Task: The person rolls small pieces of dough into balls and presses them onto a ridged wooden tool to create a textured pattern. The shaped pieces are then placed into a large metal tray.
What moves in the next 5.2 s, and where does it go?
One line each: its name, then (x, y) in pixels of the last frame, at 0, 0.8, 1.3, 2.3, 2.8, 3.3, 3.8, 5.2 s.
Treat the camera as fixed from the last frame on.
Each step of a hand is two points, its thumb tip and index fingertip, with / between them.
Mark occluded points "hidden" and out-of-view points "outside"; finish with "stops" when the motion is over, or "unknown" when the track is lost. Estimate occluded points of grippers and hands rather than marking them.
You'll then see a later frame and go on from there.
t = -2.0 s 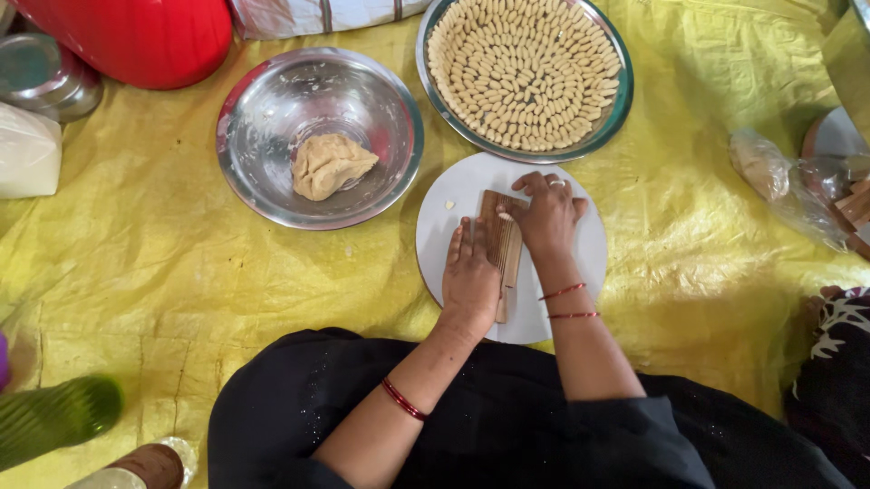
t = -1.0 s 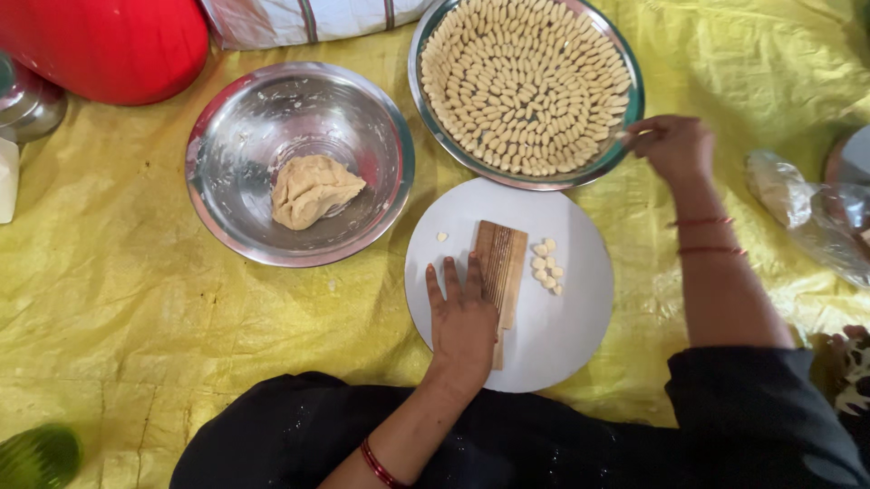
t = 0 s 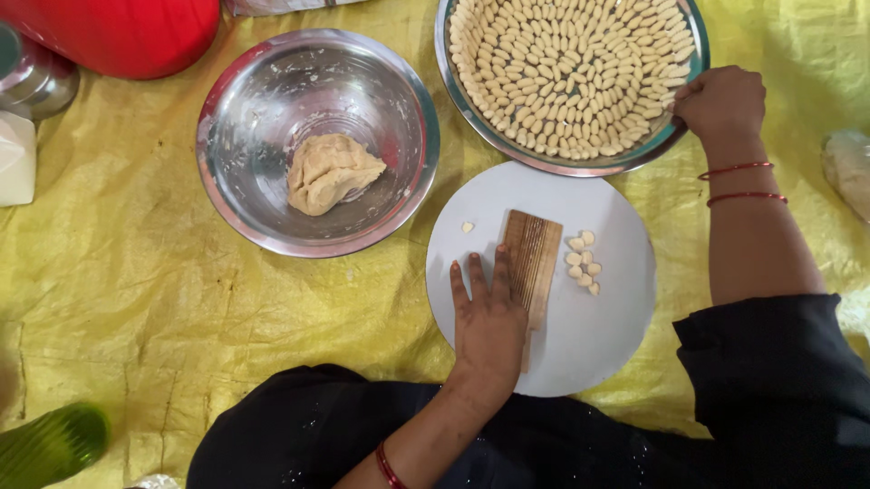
small dough piece: hidden (489, 338) hidden hidden (488, 376) (527, 296) (516, 291) (615, 157)
left hand: (503, 319)/(499, 304) (479, 252)/(528, 235) (480, 266)/(540, 238) (468, 287)/(536, 269) (441, 251)/(544, 257) (510, 286)/(510, 258) (496, 315)/(491, 273) (489, 329)/(492, 277)
right hand: (668, 102)/(681, 98) (500, 327)/(508, 290) (468, 338)/(510, 249) (432, 377)/(457, 266) (509, 322)/(492, 276) (516, 286)/(523, 265) (508, 282)/(522, 260) (620, 161)/(627, 148)

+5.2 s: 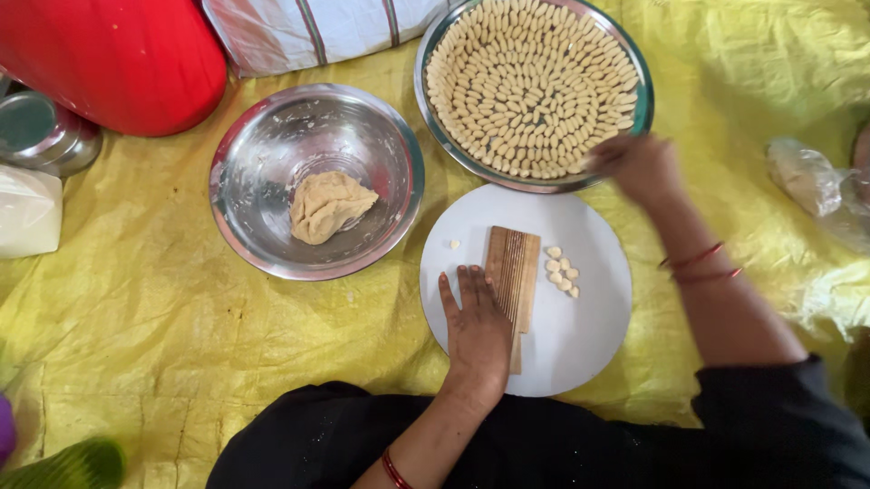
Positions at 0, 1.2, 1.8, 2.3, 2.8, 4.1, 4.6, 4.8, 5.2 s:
small dough piece: (582, 164) (632, 124) (630, 131) hidden hidden hidden hidden hidden hidden
small dough piece: hidden hidden hidden (477, 316) hidden hidden (477, 331) (464, 340) (481, 302)
left hand: (482, 328)/(482, 279) (507, 347)/(487, 276) (497, 330)/(488, 279) (470, 260)/(495, 238) (478, 272)/(532, 249) (450, 279)/(501, 238) (437, 258)/(495, 259) (408, 258)/(496, 239) (441, 255)/(475, 227)
right hand: (589, 169)/(595, 158) (630, 136)/(638, 125) (580, 244)/(584, 228) (478, 313)/(487, 277) (439, 363)/(424, 271) (413, 383)/(423, 275) (480, 377)/(447, 292) (476, 338)/(460, 304) (479, 315)/(488, 292)

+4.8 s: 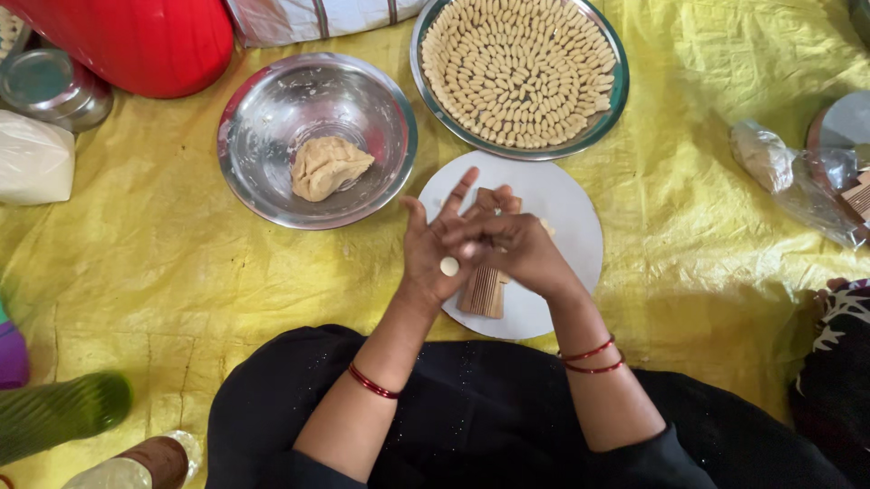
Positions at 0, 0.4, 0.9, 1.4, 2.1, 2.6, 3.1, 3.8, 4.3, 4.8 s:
small dough piece: (449, 266) (465, 237) (486, 229) (491, 221) (499, 203) (558, 141) (609, 103) (604, 107) hidden hidden
left hand: (399, 190)/(479, 172) (429, 188)/(462, 171) (480, 289)/(471, 232) (477, 274)/(474, 234) (470, 271)/(471, 269) (475, 271)/(474, 251) (474, 273)/(471, 234) (476, 272)/(472, 237) (478, 286)/(473, 254) (498, 276)/(483, 229)
right hand: (458, 253)/(445, 227) (463, 247)/(471, 228) (480, 234)/(490, 222) (486, 216)/(499, 197) (501, 212)/(509, 198) (566, 141)/(570, 134) (609, 109)/(621, 101) (609, 109)/(616, 103) (612, 121)/(616, 121) (549, 231)/(549, 213)

